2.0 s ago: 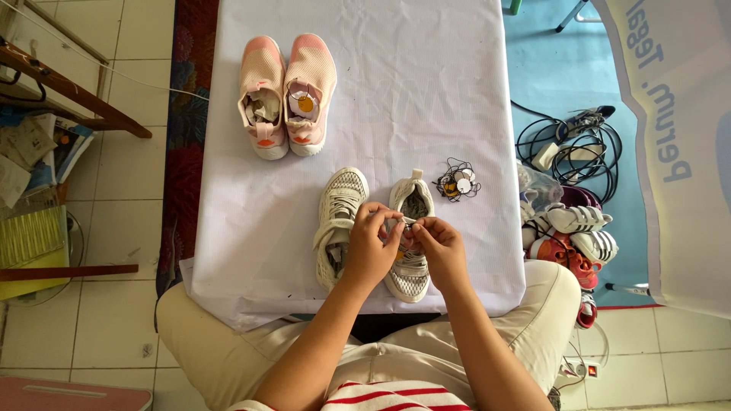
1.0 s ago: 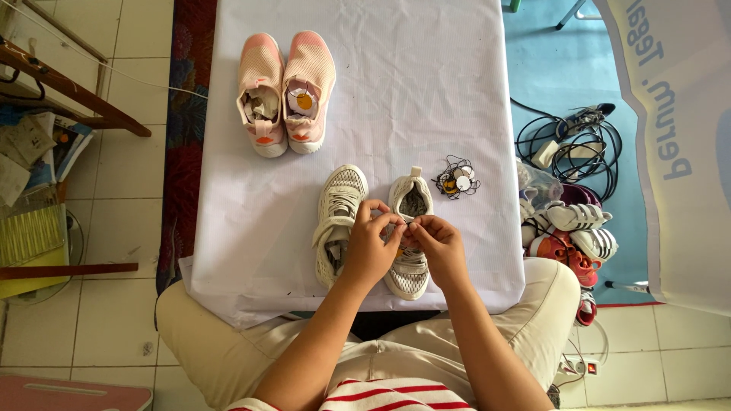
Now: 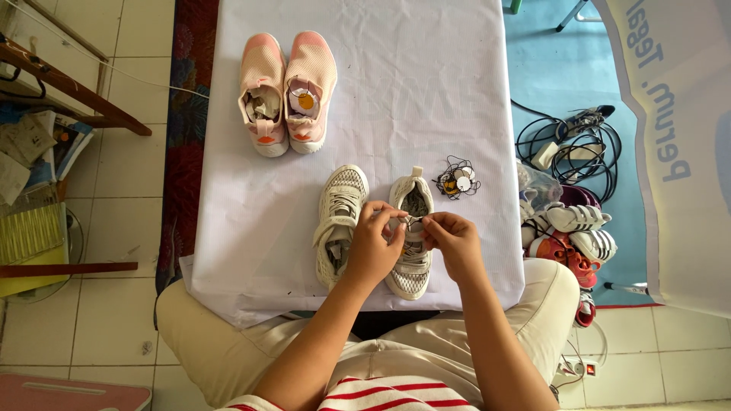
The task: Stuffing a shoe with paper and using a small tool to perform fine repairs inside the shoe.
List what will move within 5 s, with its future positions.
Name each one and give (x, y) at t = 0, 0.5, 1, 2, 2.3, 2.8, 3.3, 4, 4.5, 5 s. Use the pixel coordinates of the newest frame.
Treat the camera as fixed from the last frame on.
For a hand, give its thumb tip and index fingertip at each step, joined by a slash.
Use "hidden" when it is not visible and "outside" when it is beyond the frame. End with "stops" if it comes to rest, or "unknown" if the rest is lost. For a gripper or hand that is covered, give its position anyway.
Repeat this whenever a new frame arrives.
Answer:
white mesh sneaker: (410, 236) (410, 236) (410, 236) (410, 236) (410, 236) (409, 235) (416, 223) (402, 215) (396, 222) (396, 227)
orange tag with black string: (412, 220) (405, 224) (401, 248) (397, 247) (397, 247) (397, 247) (403, 206) (415, 202) (411, 206) (414, 208)
left hand: (402, 228)/(406, 219) (401, 233)/(402, 226) (397, 232)/(398, 226) (348, 240)/(325, 195) (336, 248)/(330, 194) (329, 244)/(330, 195) (320, 241)/(323, 192) (337, 240)/(331, 193) (343, 247)/(342, 196) (363, 267)/(330, 219)
right hand: (424, 220)/(422, 222) (431, 210)/(434, 214) (433, 208)/(437, 213) (416, 255)/(442, 223) (413, 248)/(427, 210) (444, 228)/(424, 211) (438, 239)/(447, 227) (403, 254)/(412, 236) (393, 262)/(401, 244) (398, 258)/(428, 230)

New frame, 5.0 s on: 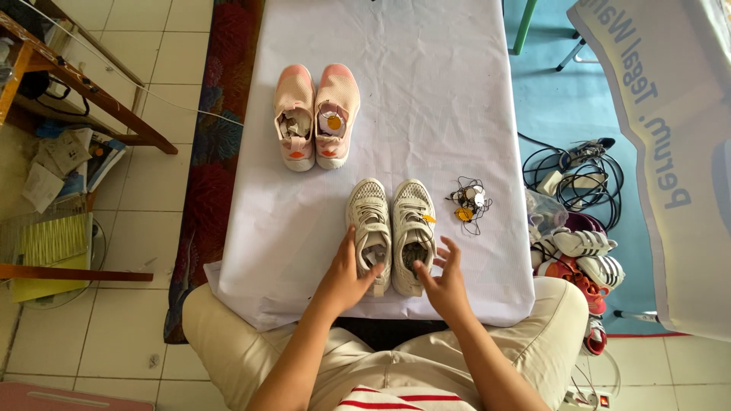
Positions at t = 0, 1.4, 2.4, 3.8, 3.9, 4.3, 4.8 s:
left hand: (383, 270)/(352, 226) (374, 296)/(351, 238) (367, 298)/(347, 237) (364, 254)/(355, 221) stops
right hand: (414, 264)/(442, 240) (380, 298)/(377, 262) (372, 297)/(376, 268) stops

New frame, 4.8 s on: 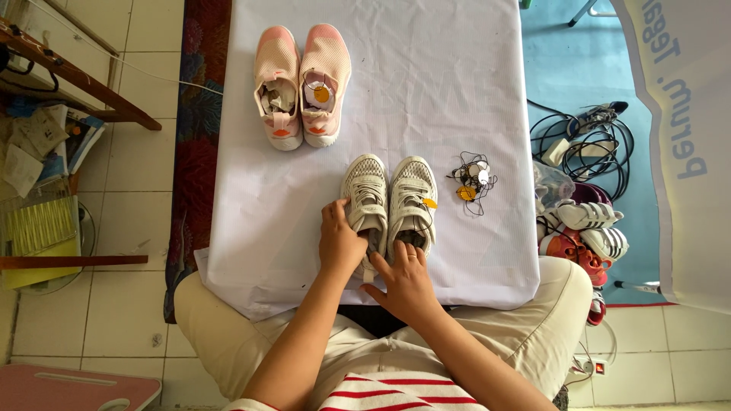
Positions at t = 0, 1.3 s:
left hand: (361, 236)/(348, 204) (398, 244)/(382, 191)
right hand: (366, 289)/(373, 258) (397, 271)/(412, 253)

